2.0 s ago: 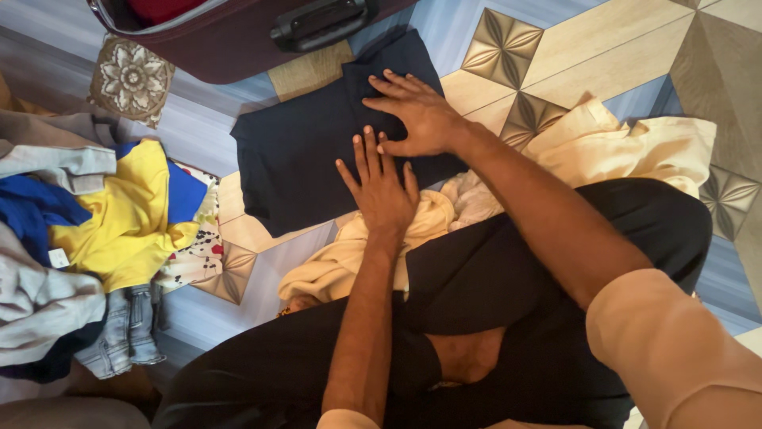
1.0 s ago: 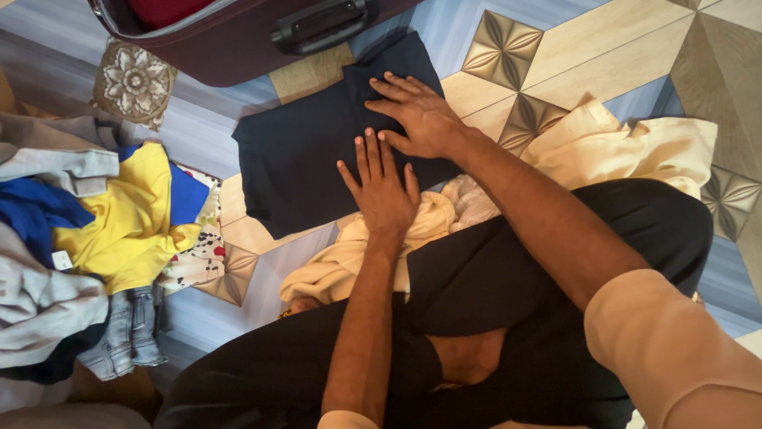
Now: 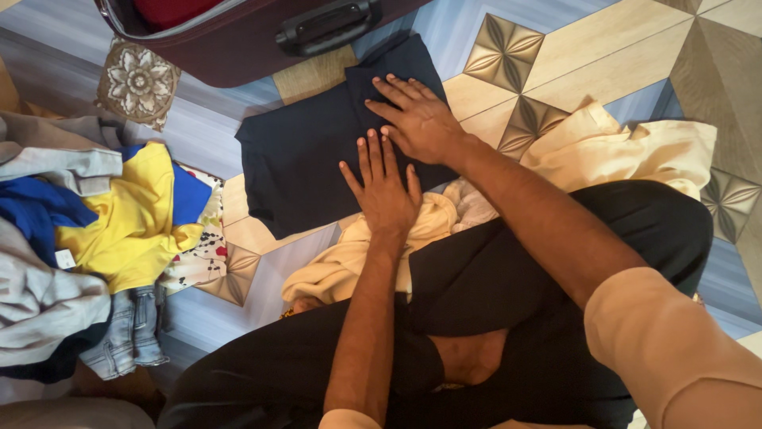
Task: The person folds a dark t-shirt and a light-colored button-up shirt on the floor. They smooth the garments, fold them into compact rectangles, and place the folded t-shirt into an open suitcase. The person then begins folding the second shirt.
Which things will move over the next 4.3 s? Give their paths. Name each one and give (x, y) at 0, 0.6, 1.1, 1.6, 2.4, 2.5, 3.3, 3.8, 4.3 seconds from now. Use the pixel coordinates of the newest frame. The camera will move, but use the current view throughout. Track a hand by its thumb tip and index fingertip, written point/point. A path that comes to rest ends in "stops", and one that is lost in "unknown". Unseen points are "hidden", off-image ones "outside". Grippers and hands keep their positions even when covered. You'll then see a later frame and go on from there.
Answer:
left hand: (409, 167)/(382, 136) (411, 166)/(383, 136) (412, 166)/(385, 137) (438, 180)/(427, 151) (453, 187)/(445, 158) (452, 186)/(445, 158) (451, 186)/(445, 157) (449, 189)/(434, 148) (446, 187)/(430, 149)
right hand: (385, 130)/(370, 102) (373, 128)/(361, 86) (369, 130)/(361, 83) (374, 125)/(364, 82) (370, 130)/(363, 84) (368, 127)/(361, 83) (367, 134)/(364, 76) (392, 109)/(400, 54) (435, 123)/(455, 109)

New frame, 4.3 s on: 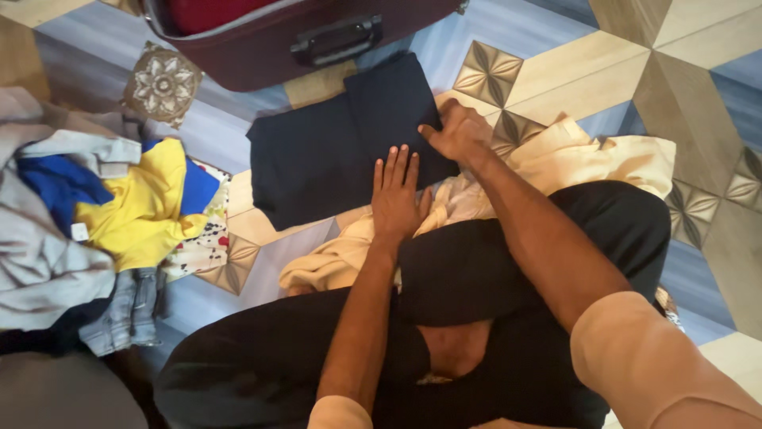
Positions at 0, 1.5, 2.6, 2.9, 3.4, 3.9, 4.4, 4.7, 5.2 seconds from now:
left hand: (430, 190)/(416, 153) (364, 159)/(330, 146) (336, 167)/(307, 159) (339, 172)/(300, 146) (304, 174)/(293, 165) (309, 173)/(313, 168) (319, 155)/(323, 164) (333, 160)/(323, 158) (322, 160)/(306, 134)
right hand: (422, 130)/(442, 119) (390, 135)/(392, 126) (383, 160)/(390, 130) (375, 167)/(375, 112) (349, 212)/(356, 178) (349, 189)/(351, 177) (350, 200)/(351, 188) (348, 207)/(349, 195) (347, 226)/(346, 195)

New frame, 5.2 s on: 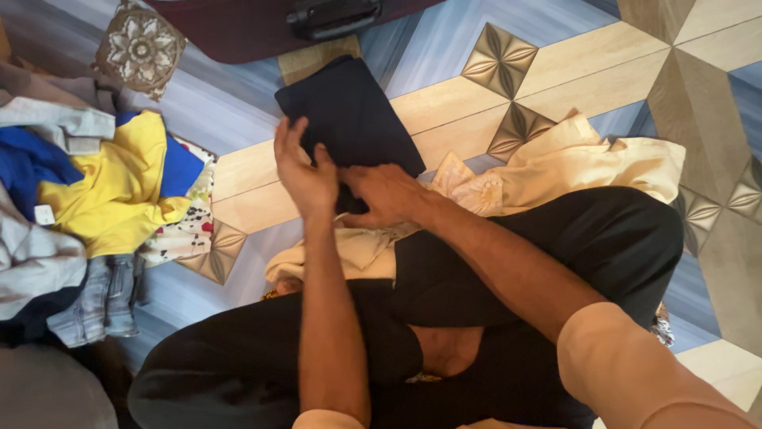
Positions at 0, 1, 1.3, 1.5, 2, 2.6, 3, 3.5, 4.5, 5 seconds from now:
dark navy t-shirt: (350, 126) (347, 130) (345, 131) (357, 124) (335, 137) (327, 137) (331, 132) (331, 111) (345, 169) (340, 170)
left hand: (321, 144)/(304, 115) (334, 144)/(295, 124) (336, 148)/(293, 120) (357, 137)/(323, 110) (315, 141)/(341, 119) (305, 136)/(335, 115) (278, 137)/(313, 105) (309, 126)/(314, 102) (299, 139)/(320, 120) (295, 135)/(309, 121)
right hand: (344, 216)/(344, 182) (392, 113)/(403, 89) (379, 146)/(383, 127) (384, 133)/(385, 115) (329, 241)/(305, 202) (372, 111)/(358, 105) (375, 141)/(368, 106) (385, 127)/(384, 72) (360, 200)/(322, 148) (367, 190)/(324, 133)

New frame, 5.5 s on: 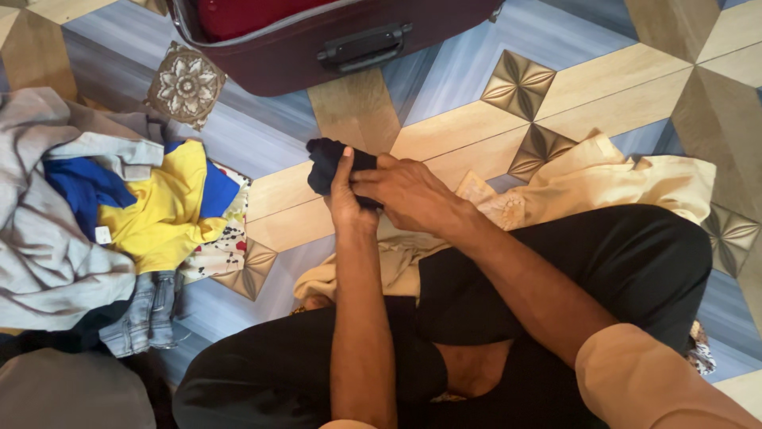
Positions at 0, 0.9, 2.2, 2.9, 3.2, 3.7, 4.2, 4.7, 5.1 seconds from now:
dark navy t-shirt: (363, 179) (315, 161) (287, 196) (365, 122) (353, 121) (376, 114) (375, 119) (384, 105) (394, 98)
left hand: (342, 152)/(342, 148) (245, 186)/(274, 137) (217, 224)/(236, 171) (368, 150)/(348, 129) (363, 154)/(347, 128) (373, 149)/(361, 130) (380, 154)/(358, 129) (379, 151)/(370, 138) (394, 159)/(387, 153)
right hand: (385, 207)/(352, 189) (385, 137)/(366, 137) (338, 219)/(335, 174) (426, 106)/(424, 90) (435, 108)/(412, 104) (401, 133)/(388, 129) (428, 113)/(411, 96) (427, 111)/(416, 87) (443, 99)/(418, 85)

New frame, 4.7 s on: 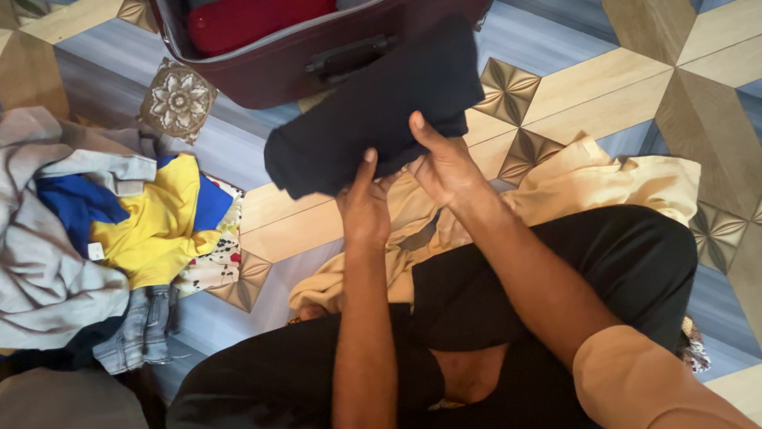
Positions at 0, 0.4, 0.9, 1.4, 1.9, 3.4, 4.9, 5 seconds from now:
dark navy t-shirt: (375, 111) (385, 103) (360, 133) (337, 138) (342, 141) (378, 120) outside outside
left hand: (371, 155)/(363, 143) (388, 164)/(381, 158) (378, 167)/(357, 156) (320, 165)/(313, 150) (328, 170)/(322, 147) (350, 161)/(320, 152) (465, 221)/(454, 192) (465, 228)/(453, 198)
right hand: (417, 116)/(406, 92) (432, 103)/(408, 91) (406, 122)/(392, 120) (385, 157)/(385, 109) (383, 152)/(390, 120) (387, 136)/(390, 128) outside unknown

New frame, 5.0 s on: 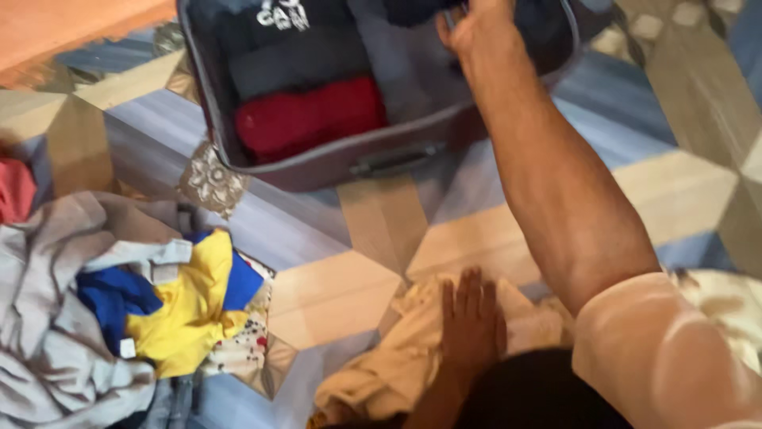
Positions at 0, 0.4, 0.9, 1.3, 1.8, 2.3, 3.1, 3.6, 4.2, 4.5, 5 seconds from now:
dark navy t-shirt: (406, 15) outside (420, 11) (410, 5) (408, 0) (412, 44) (412, 44) (412, 44) hidden hidden hidden
light grey shirt: (62, 310) (62, 310) (62, 310) (62, 310) (62, 310) (62, 310) (103, 249) (104, 272) (412, 235) (432, 224) (462, 172)
left hand: (500, 317)/(488, 284) (491, 300)/(479, 273) (485, 304)/(473, 280) (488, 310)/(475, 283) (487, 303)/(475, 276) (490, 294)/(476, 270) (200, 268)/(145, 256) (137, 280)/(128, 270) (403, 321)/(395, 284) (410, 334)/(387, 286) (249, 250)/(258, 243)

